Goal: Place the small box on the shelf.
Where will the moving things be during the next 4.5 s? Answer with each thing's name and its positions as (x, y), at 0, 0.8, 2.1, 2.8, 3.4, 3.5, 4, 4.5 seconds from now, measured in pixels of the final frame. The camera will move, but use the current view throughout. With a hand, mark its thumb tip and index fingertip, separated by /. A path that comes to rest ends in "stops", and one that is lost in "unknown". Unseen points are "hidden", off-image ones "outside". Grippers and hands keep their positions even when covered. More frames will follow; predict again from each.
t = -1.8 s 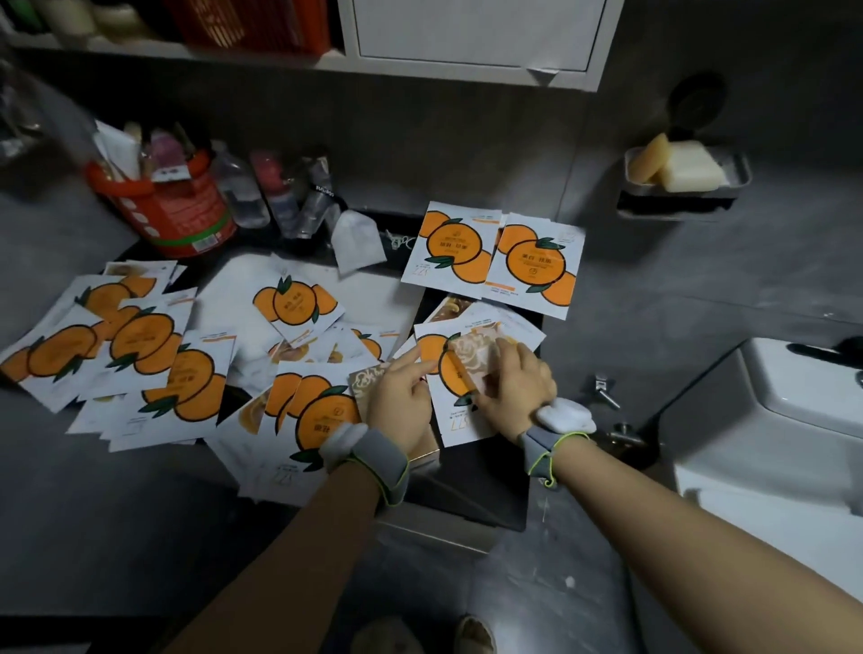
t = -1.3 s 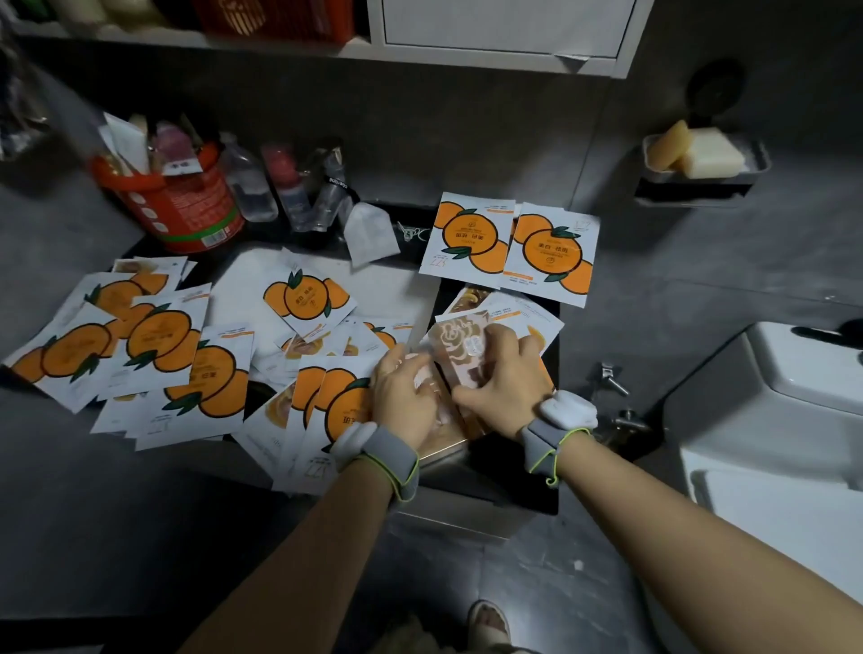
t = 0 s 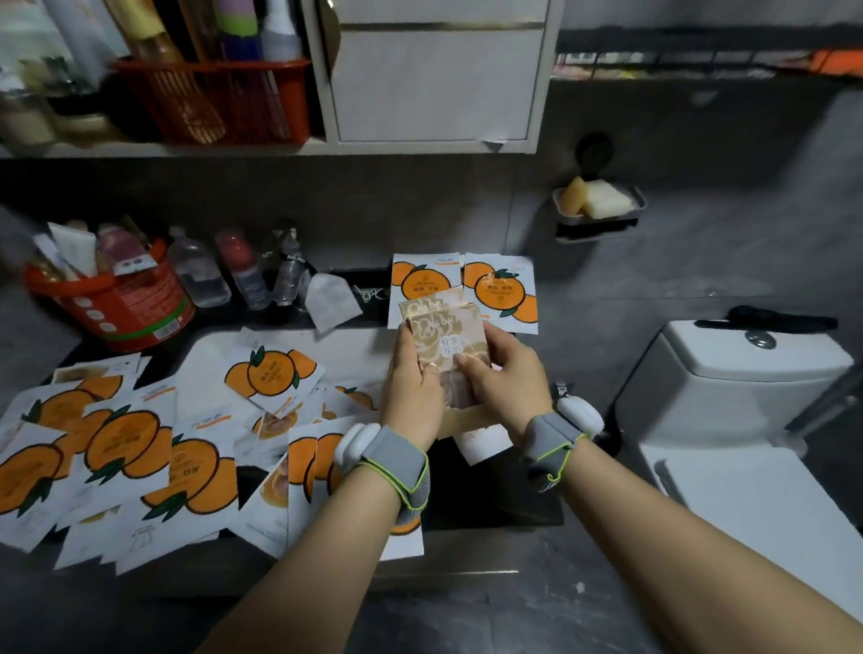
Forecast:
small brown floral-patterned boxes: (449, 353) (725, 131) outside outside outside outside stops
left hand: (427, 364)/(410, 317) (713, 128)/(715, 62) outside outside outside outside (835, 25)/outside (591, 156)/(575, 94)
right hand: (458, 357)/(463, 322) (776, 123)/(766, 82) outside outside outside outside (849, 26)/outside (602, 155)/(596, 125)

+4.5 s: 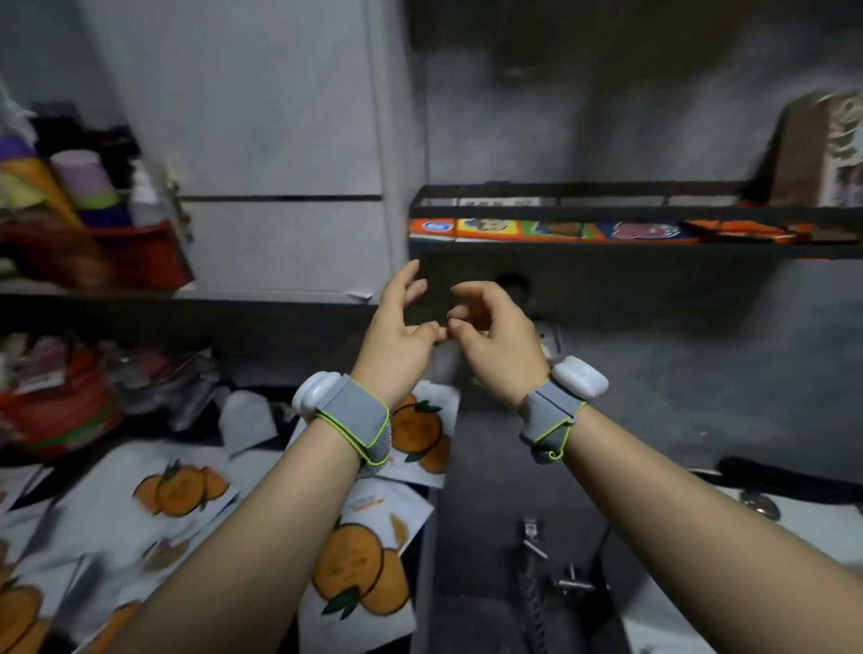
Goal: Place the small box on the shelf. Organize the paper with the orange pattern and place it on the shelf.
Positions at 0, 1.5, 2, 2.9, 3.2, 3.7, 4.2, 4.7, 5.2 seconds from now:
stack of orange-patterned packets: (353, 569) (339, 566) (338, 486) (404, 427) (395, 425) (364, 416) (373, 429) (322, 450) (329, 467)
left hand: (434, 325)/(419, 259) (309, 565)/(298, 522) (319, 492)/(323, 477) (337, 440)/(307, 412) (315, 430)/(307, 427) (301, 396)/(307, 391) (348, 439)/(332, 412) (294, 463)/(293, 441) (313, 479)/(305, 464)
right hand: (455, 320)/(452, 287) (367, 536)/(388, 487) (379, 466)/(380, 459) (444, 408)/(442, 407) (434, 406)/(434, 402) (420, 414)/(414, 407) (391, 421)/(392, 410) (353, 442)/(344, 426) (349, 481)/(346, 461)

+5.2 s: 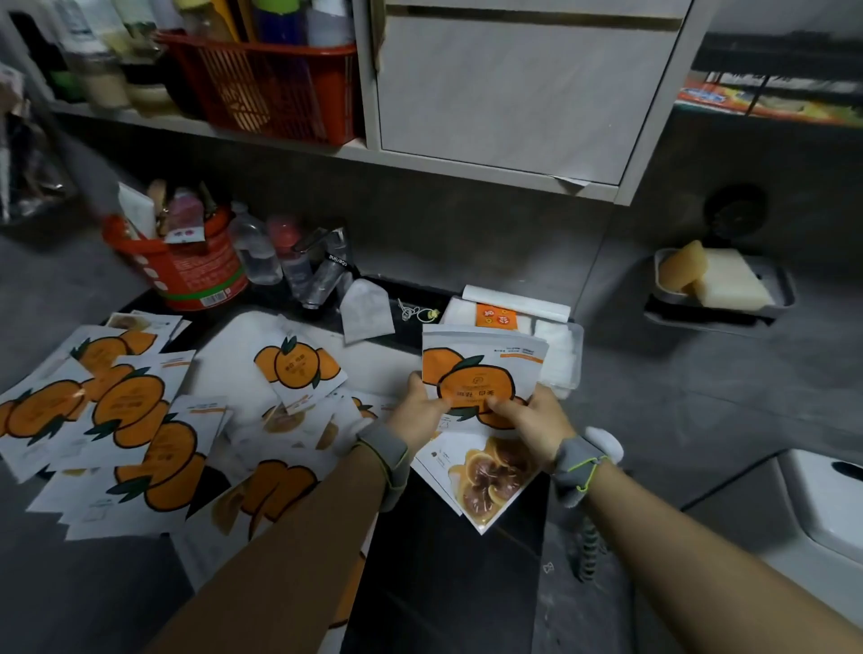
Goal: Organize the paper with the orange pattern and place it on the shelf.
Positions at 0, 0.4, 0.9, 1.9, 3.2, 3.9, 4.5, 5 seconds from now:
stack of orange-patterned packets: (479, 382) (522, 328) (628, 271) (832, 9) (815, 32) (786, 47) (786, 47) hidden
stack of orange-patterned packets: (280, 496) (280, 496) (280, 496) (280, 496) (280, 496) (280, 496) (280, 496) (293, 556)
left hand: (450, 389)/(440, 372) (462, 370)/(444, 335) (567, 274)/(575, 243) outside outside (542, 239)/(527, 157) (332, 405)/(322, 353) (272, 512)/(248, 460)
right hand: (489, 399)/(485, 378) (513, 366)/(511, 349) (747, 290)/(757, 267) outside outside (552, 228)/(549, 219) (382, 408)/(365, 404) (343, 502)/(342, 477)

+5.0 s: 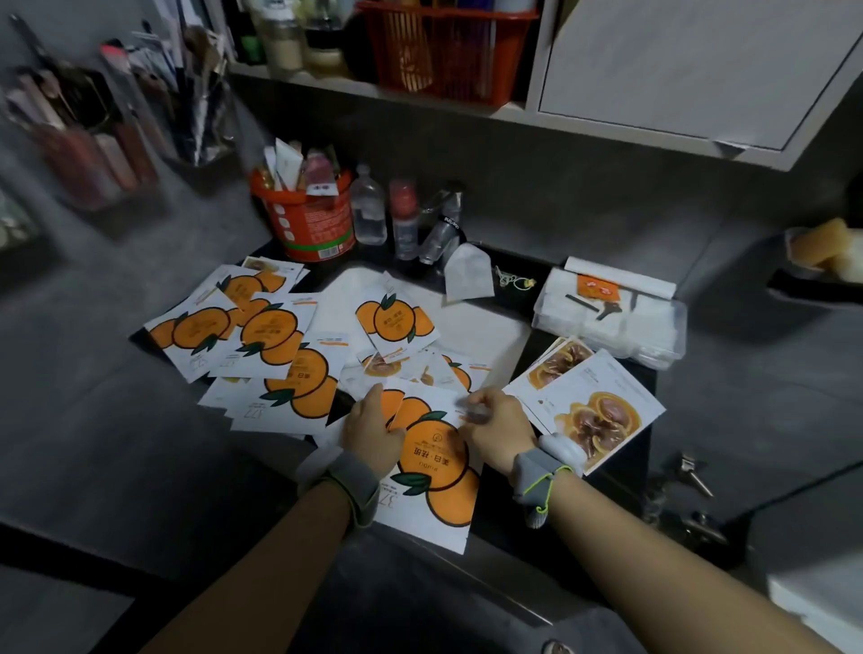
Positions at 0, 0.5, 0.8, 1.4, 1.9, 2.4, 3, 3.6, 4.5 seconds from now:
stack of orange-patterned packets: (429, 461) (441, 461) (451, 470) (469, 463) (418, 416) (386, 367) (341, 342) (277, 321) (317, 346)
left hand: (401, 428)/(378, 384) (378, 441)/(368, 399) (411, 451)/(419, 426) (428, 455)/(434, 408) (375, 416)/(386, 382) (327, 382)/(339, 376) (269, 352)/(273, 341) (259, 335)/(248, 330) (239, 334)/(267, 332)
right hand: (468, 427)/(467, 405) (479, 422)/(487, 407) (486, 419)/(492, 410) (497, 416)/(511, 396) (438, 421)/(436, 399) (402, 375)/(399, 353) (360, 350)/(361, 335) (305, 331)/(309, 322) (354, 345)/(356, 343)

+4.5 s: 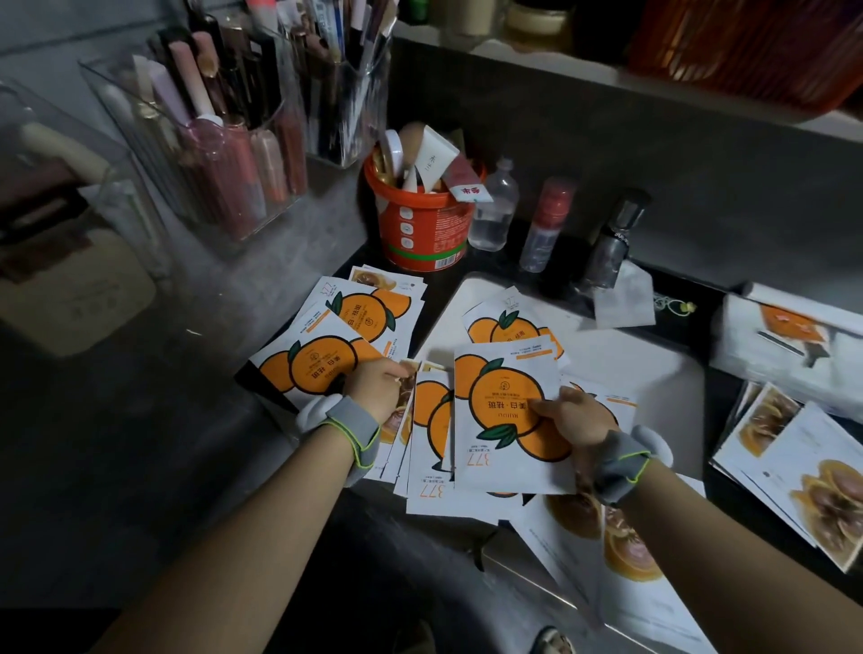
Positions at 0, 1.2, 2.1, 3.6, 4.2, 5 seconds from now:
stack of orange-patterned packets: (508, 411) (505, 419) (483, 377) (450, 385) (454, 381) (465, 374)
left hand: (379, 380)/(406, 374) (416, 390)/(421, 379) (435, 359)/(444, 341) (349, 367)/(335, 326) (363, 361)/(384, 328) (371, 315)/(383, 303)
right hand: (532, 400)/(529, 395) (522, 407)/(524, 401) (507, 374)/(502, 354) (461, 386)/(463, 364) (467, 380)/(468, 354) (480, 376)/(480, 352)

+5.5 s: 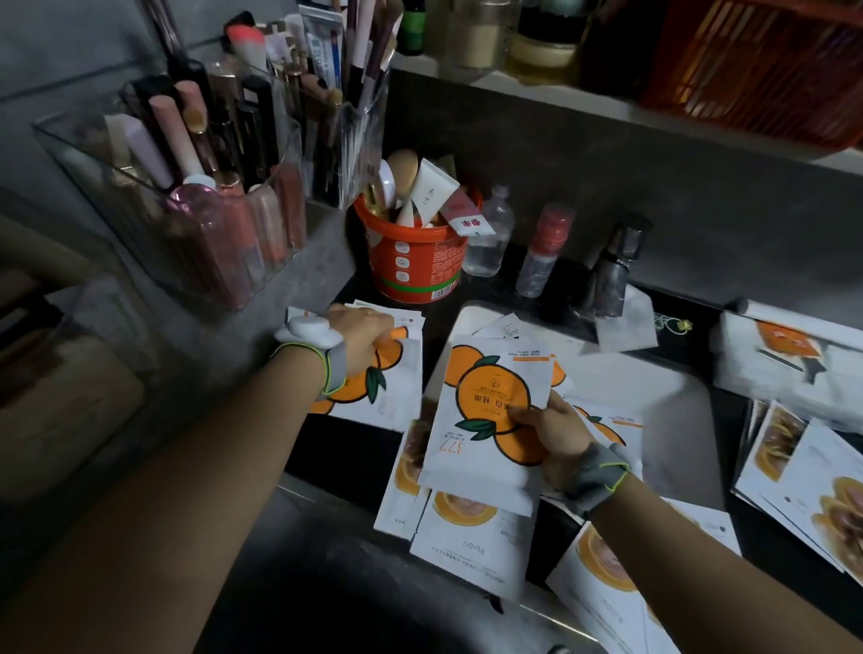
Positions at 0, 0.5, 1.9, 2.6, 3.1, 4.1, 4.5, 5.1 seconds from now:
stack of orange-patterned packets: (489, 411) (556, 386) outside outside outside outside outside outside
left hand: (369, 340)/(379, 342) (454, 277)/(456, 250) outside outside outside outside outside outside
right hand: (501, 410)/(504, 384) (570, 395)/(585, 383) outside outside outside outside outside outside

